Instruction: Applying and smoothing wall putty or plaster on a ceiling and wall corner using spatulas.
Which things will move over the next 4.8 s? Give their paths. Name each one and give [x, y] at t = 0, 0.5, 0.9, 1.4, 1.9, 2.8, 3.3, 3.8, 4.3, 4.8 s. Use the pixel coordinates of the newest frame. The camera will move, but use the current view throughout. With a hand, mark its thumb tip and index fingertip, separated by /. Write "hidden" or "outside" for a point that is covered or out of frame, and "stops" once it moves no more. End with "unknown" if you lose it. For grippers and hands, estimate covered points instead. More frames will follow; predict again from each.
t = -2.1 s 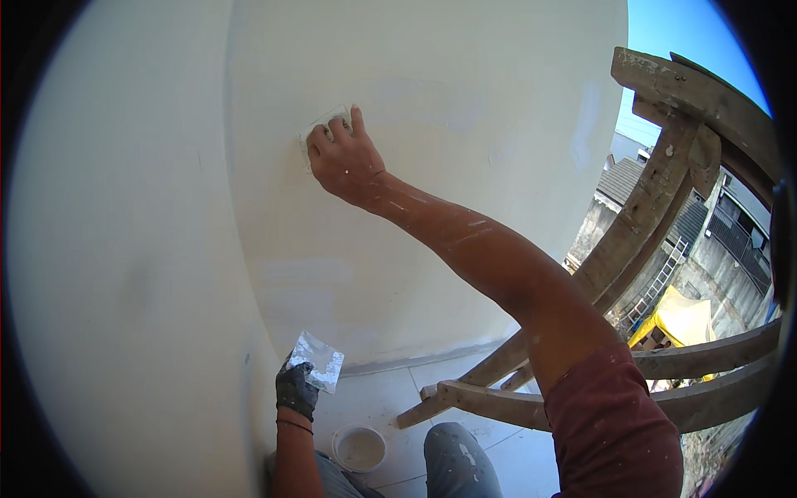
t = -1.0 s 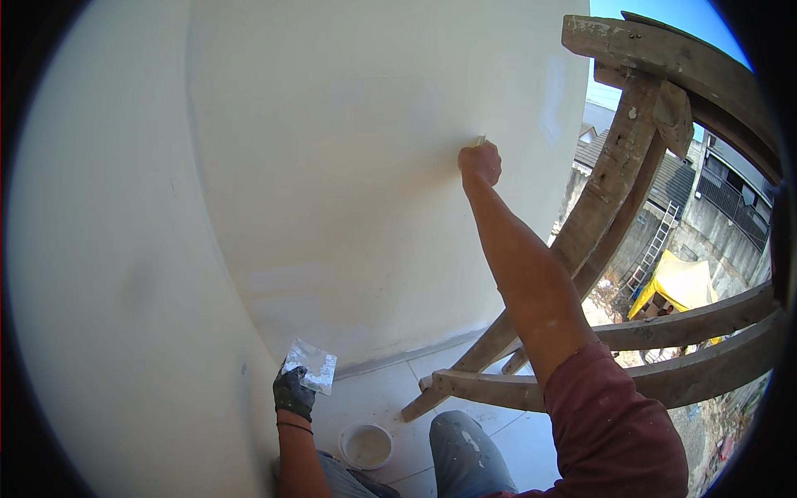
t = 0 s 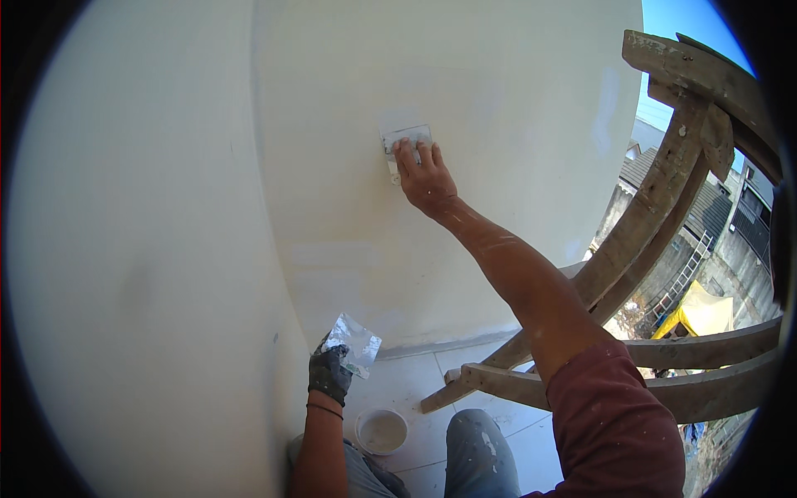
wide putty-covered metal scraper: [352, 345] [350, 345] [346, 348] [347, 348] [340, 350] [363, 328] [373, 337] [361, 327] [363, 332] [351, 335]
metal scraper with green grip: [406, 146] [430, 108] [372, 169] [443, 203] [386, 175] [411, 319] [393, 300] [405, 266] [392, 301] [398, 318]
left hand: [343, 350]/[340, 331] [341, 351]/[337, 332] [339, 353]/[336, 335] [339, 350]/[336, 334] [331, 351]/[327, 333] [349, 338]/[349, 318] [355, 344]/[353, 319] [334, 331]/[344, 318] [338, 338]/[340, 313] [359, 348]/[360, 326]
right hand: [408, 166]/[403, 145] [426, 137]/[431, 123] [378, 185]/[374, 172] [449, 214]/[442, 195] [393, 193]/[387, 175] [408, 302]/[410, 314] [408, 283]/[411, 299] [416, 291]/[412, 272] [426, 309]/[402, 295] [418, 309]/[411, 307]

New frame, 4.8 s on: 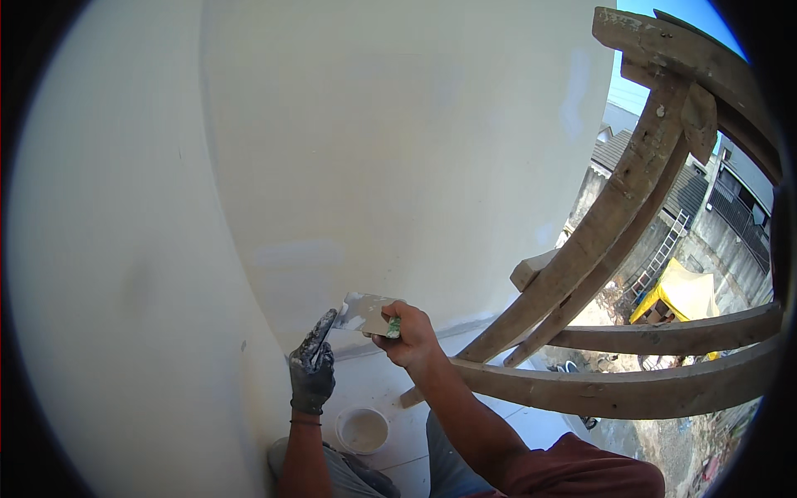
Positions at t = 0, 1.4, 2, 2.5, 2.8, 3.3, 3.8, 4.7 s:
wide putty-covered metal scraper: [320, 335] [344, 339] [354, 341] [358, 339] [354, 339] [351, 339] stops
metal scraper with green grip: [367, 315] [518, 55] [358, 15] [267, 81] [300, 71] [478, 71] [507, 97] [320, 80]
left hand: [328, 349]/[328, 325] [344, 339]/[342, 320] [345, 346]/[344, 324] [352, 347]/[353, 324] [346, 344]/[346, 321] [340, 340]/[341, 324] stops
right hand: [387, 305]/[380, 303] [517, 72]/[521, 68] [354, 40]/[360, 39] [254, 111]/[254, 107] [309, 92]/[311, 89] [484, 88]/[469, 73] [502, 116]/[503, 105] [330, 94]/[318, 80]

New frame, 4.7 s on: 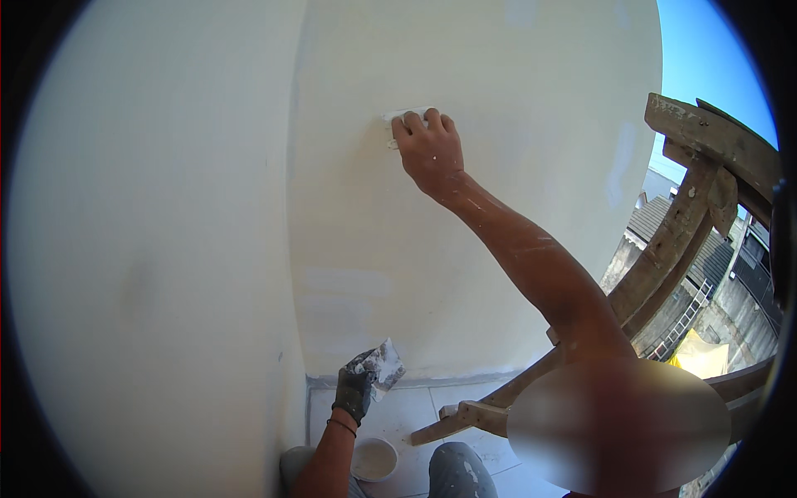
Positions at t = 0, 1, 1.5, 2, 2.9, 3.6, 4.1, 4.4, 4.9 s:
wide putty-covered metal scraper: [382, 367] [384, 366] [386, 368] [384, 367] [381, 369] [383, 369] [371, 358] [390, 371] [370, 354]
metal scraper with green grip: [405, 124] [351, 60] [338, 101] [467, 135] [396, 123] [396, 259] [405, 365] [412, 349] [438, 332]
left hand: [376, 368]/[378, 351] [377, 371]/[379, 352] [378, 369]/[381, 352] [375, 369]/[380, 353] [373, 368]/[378, 353] [371, 370]/[375, 353] [365, 368]/[367, 350] [366, 373]/[370, 348] [345, 361]/[356, 354]
right hand: [412, 140]/[403, 124] [354, 88]/[358, 81] [344, 132]/[344, 126] [477, 148]/[462, 135] [405, 138]/[405, 129] [394, 275]/[394, 260] [426, 352]/[425, 367] [431, 338]/[430, 353] [443, 344]/[442, 333]

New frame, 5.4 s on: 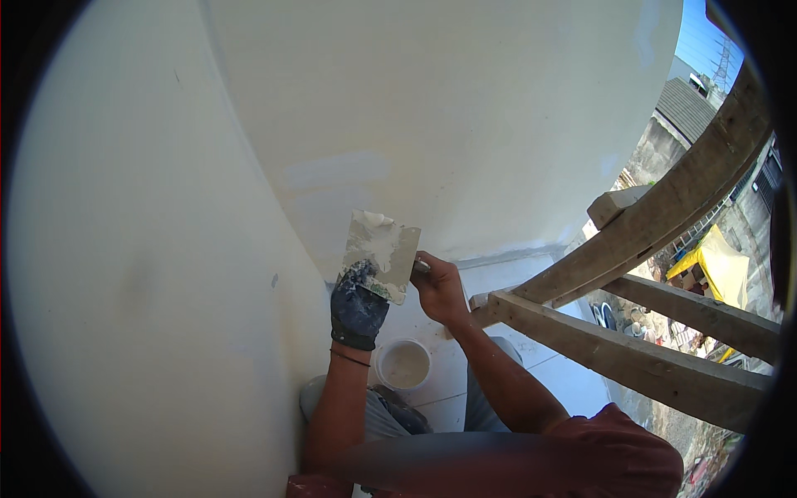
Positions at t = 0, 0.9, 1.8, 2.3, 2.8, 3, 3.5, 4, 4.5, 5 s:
wide putty-covered metal scraper: [381, 254] [369, 277] [346, 263] [322, 283] [340, 282] [323, 282] [316, 284] [333, 281] [329, 278] [336, 279]
metal scraper with green grip: [420, 265] [435, 238] [486, 171] [337, 164] [473, 192] [450, 176] [363, 198] [418, 194] [409, 182] [449, 196]
left hand: [350, 269]/[360, 255] [367, 279]/[382, 263] [343, 268]/[342, 252] [319, 294]/[312, 277] [349, 301]/[334, 290] [314, 284]/[313, 276] [329, 300]/[314, 289] [345, 294]/[331, 284] [334, 281]/[328, 273] [328, 284]/[327, 269]
right hand: [409, 269]/[403, 254] [459, 238]/[454, 236] [478, 187]/[486, 168] [328, 191]/[342, 162] [467, 206]/[475, 192] [442, 192]/[450, 177] [366, 226]/[369, 200] [412, 217]/[420, 193] [410, 207]/[415, 184] [441, 214]/[451, 194]

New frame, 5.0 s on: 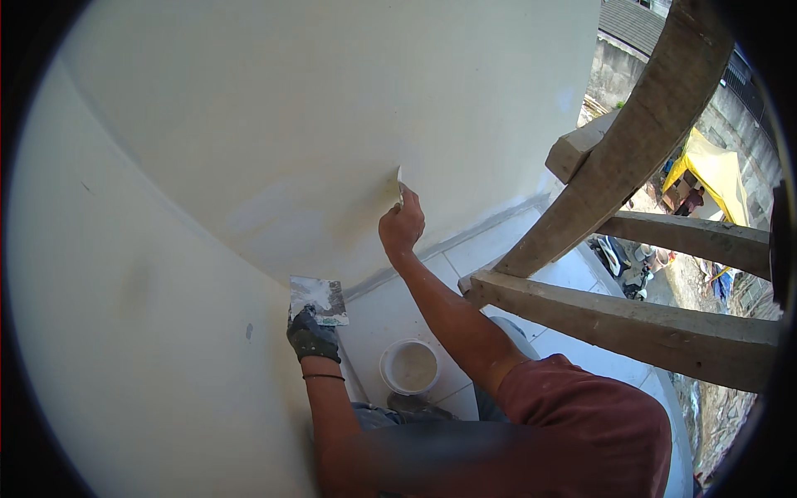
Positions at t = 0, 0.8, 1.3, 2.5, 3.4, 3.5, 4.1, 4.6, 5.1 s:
wide putty-covered metal scraper: [318, 301] [338, 285] [347, 284] [314, 264] [337, 286] [343, 284] stops
metal scraper with green grip: [400, 186] [382, 284] [376, 240] [388, 263] [432, 21] [434, 6] [439, 2] outside [349, 21]
left hand: [311, 309]/[306, 294] [329, 294]/[329, 278] [322, 300]/[321, 278] [307, 284]/[302, 265] [338, 294]/[329, 267] [340, 292]/[331, 266] [338, 284]/[334, 268] stops
right hand: [398, 207]/[401, 183] [392, 266]/[396, 278] [388, 227]/[390, 238] [408, 254]/[400, 251] [433, 49]/[436, 31] [434, 34]/[440, 12] [436, 33]/[440, 11] [421, 27]/outside [367, 51]/[359, 22]

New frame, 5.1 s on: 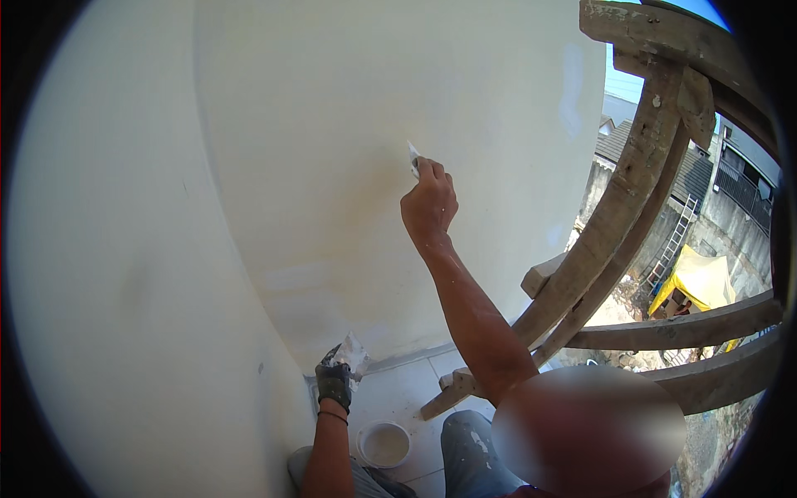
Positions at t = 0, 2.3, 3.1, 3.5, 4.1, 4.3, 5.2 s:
wide putty-covered metal scraper: [350, 359] [350, 331] [327, 333] [368, 347] [350, 370] [363, 363] [400, 364]
metal scraper with green grip: [415, 159] [399, 297] [382, 339] [416, 352] [407, 325] [396, 341] [257, 417]
left hand: [346, 360]/[346, 344] [335, 346]/[338, 330] [317, 357]/[316, 345] [357, 373]/[371, 344] [332, 378]/[332, 376] [323, 376]/[331, 371] [387, 393]/[375, 374]
right hand: [422, 187]/[421, 163] [412, 295]/[410, 286] [386, 342]/[380, 329] [413, 337]/[400, 340] [424, 325]/[416, 315] [401, 349]/[386, 335] [273, 441]/[259, 428]

